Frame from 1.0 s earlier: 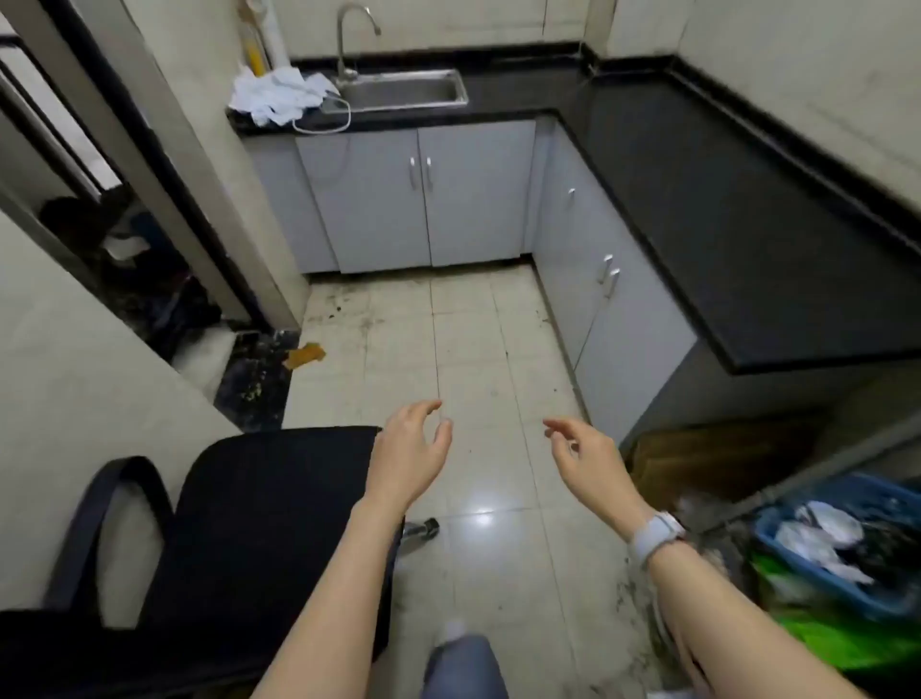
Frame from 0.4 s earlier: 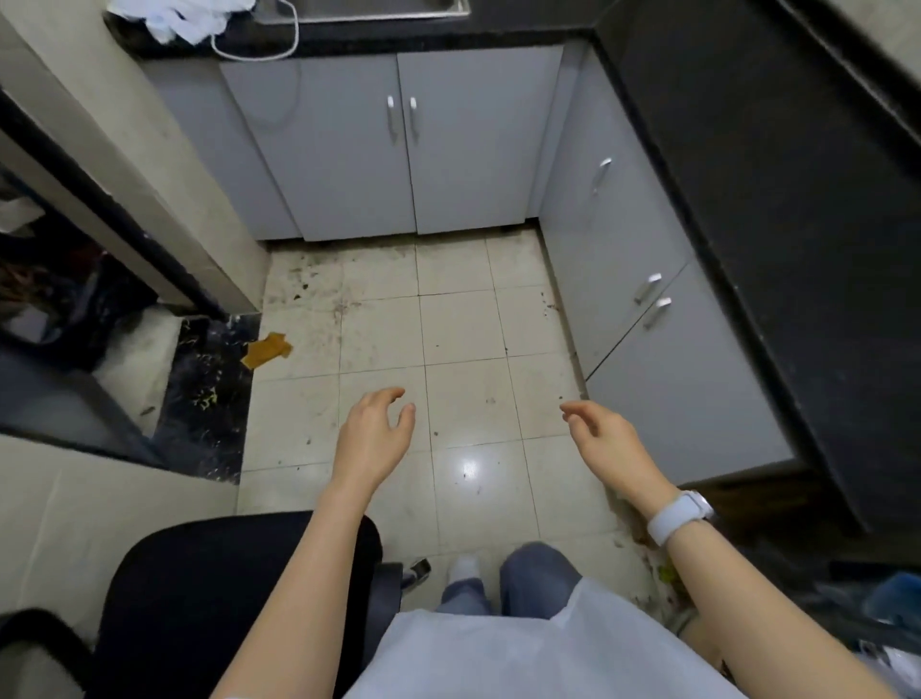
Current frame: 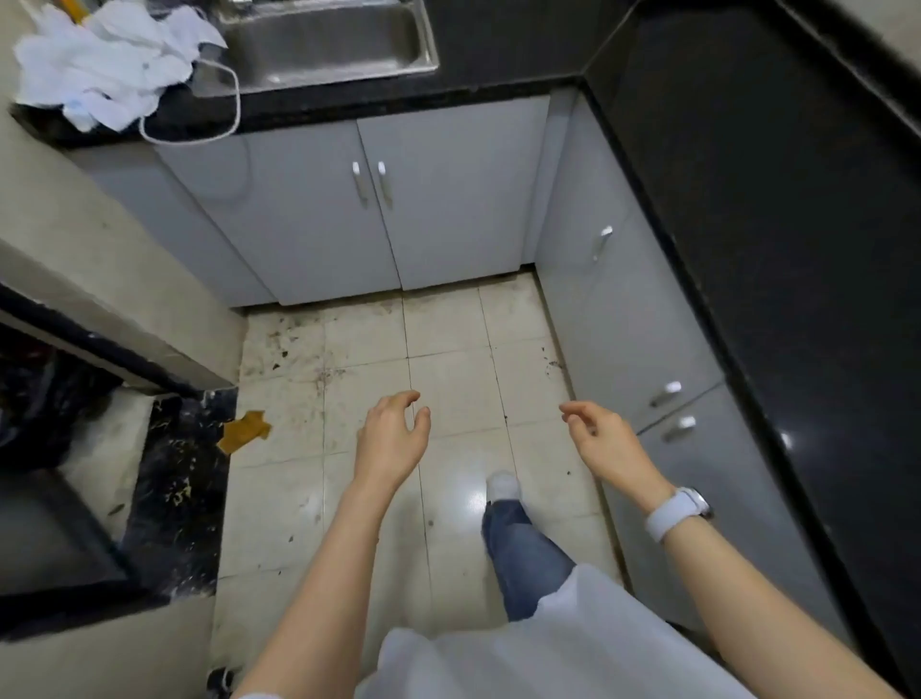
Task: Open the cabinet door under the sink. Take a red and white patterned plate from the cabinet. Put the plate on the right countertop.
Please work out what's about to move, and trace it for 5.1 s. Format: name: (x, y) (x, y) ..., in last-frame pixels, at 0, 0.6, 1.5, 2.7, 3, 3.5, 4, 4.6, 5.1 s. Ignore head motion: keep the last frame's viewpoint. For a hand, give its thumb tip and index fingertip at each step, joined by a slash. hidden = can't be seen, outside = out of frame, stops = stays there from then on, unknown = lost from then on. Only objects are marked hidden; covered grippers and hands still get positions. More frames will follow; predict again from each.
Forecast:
gray cabinet door: (574, 238) (574, 238) (569, 230) (518, 184) (506, 189) stops
red and white patterned plate: hidden hidden hidden (618, 209) (618, 209) (618, 209) (606, 217) (511, 211) (604, 325)
left hand: (423, 409)/(416, 396) (442, 182)/(437, 182) (593, 233)/(608, 236) (469, 142)/(480, 124) (512, 185)/(530, 175) (564, 249)/(588, 234) (545, 238)/(554, 236) (523, 211)/(533, 212) (636, 301)/(647, 314)
right hand: (572, 417)/(559, 408) (535, 185)/(527, 188) (621, 244)/(644, 268) (480, 200)/(485, 193) (530, 226)/(531, 223) (604, 252)/(602, 256) (590, 252)/(598, 255) (498, 263)/(504, 270) (582, 385)/(595, 407)

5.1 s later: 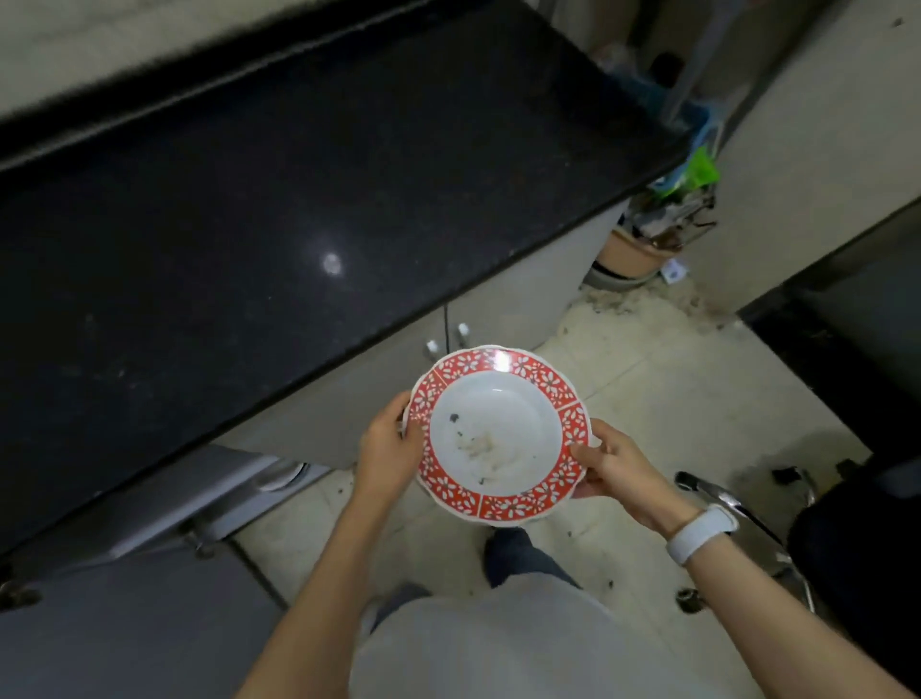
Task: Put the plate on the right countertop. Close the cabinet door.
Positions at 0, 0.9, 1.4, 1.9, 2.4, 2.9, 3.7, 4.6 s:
red and white patterned plate: (497, 432) (559, 98) (516, 36) (483, 22) (467, 25) (467, 25) hidden hidden
left hand: (433, 406)/(436, 389) (506, 83)/(501, 80) (484, 28)/(471, 19) outside/(431, 0) (480, 97)/(456, 92) (513, 349)/(485, 356) outside outside
right hand: (563, 435)/(560, 414) (613, 84)/(609, 84) outside/(545, 3) outside (546, 68)/(529, 62) (541, 254)/(521, 277) outside outside

